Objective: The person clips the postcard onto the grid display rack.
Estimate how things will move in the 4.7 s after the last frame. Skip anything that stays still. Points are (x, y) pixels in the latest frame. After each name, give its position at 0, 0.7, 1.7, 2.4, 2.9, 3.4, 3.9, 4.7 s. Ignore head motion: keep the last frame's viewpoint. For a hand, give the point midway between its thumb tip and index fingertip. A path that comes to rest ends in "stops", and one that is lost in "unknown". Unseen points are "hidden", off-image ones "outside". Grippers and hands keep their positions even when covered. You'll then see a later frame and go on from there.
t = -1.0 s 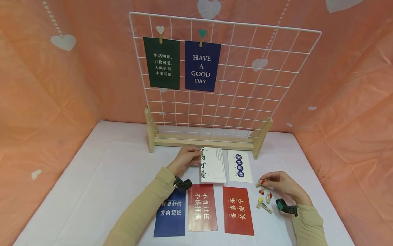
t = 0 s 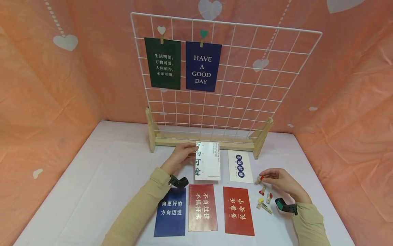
white postcard with dark calligraphy: (208, 161) (208, 155) (213, 144) (218, 137) (221, 130) (225, 120) (226, 109) (229, 97)
wooden clip with red heart: (260, 180) (255, 169) (240, 149) (239, 138) (236, 131) (236, 124) (240, 117) (245, 96)
left hand: (196, 147) (195, 141) (200, 130) (205, 124) (207, 116) (211, 107) (211, 97) (214, 82)
right hand: (258, 178) (254, 169) (239, 149) (238, 137) (236, 130) (236, 123) (240, 116) (246, 94)

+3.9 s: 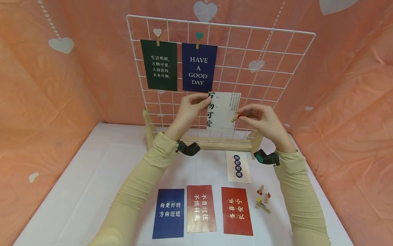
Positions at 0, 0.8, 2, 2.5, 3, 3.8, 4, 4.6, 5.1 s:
white postcard with dark calligraphy: (223, 110) (225, 97) (229, 81) (228, 76) (229, 73) (234, 72) stops
wooden clip with red heart: (237, 117) (242, 97) (245, 73) (246, 64) (246, 57) (249, 47) (248, 46) (243, 46) (242, 44)
left hand: (208, 98) (210, 83) (214, 65) (215, 60) (218, 56) stops
right hand: (237, 116) (242, 95) (246, 70) (247, 61) (246, 55) (249, 42) (248, 40) (243, 40) (242, 36)

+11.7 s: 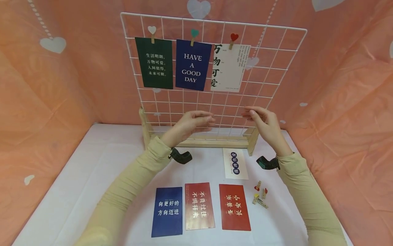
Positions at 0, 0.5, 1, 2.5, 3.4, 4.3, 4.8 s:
left hand: (209, 117) (208, 135) (208, 146) (220, 151) (223, 155) (224, 157) (226, 153)
right hand: (245, 109) (252, 130) (256, 146) (259, 171) stops

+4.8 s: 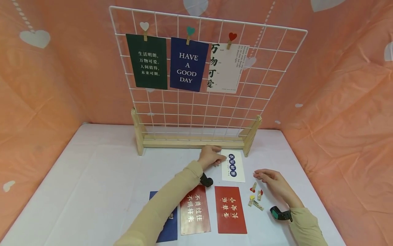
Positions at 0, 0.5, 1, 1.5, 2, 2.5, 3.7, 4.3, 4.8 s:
right hand: (254, 174) (254, 174) (254, 174) (254, 174) (254, 175) (254, 174) (254, 175) (254, 175) (253, 182)

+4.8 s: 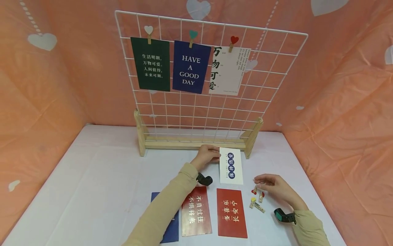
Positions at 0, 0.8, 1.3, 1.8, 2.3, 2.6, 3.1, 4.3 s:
white postcard with blue circles: (231, 166) (226, 163) (224, 163) (223, 164) (222, 164) (221, 164) (221, 162) (232, 143)
wooden clip with red heart: (255, 190) (254, 191) (252, 188) (252, 185) (252, 182) (252, 181) (254, 179) (255, 153)
left hand: (218, 153) (213, 150) (211, 151) (210, 152) (208, 152) (207, 152) (208, 149) (219, 130)
right hand: (254, 184) (251, 191) (249, 190) (250, 185) (250, 181) (249, 183) (251, 181) (252, 153)

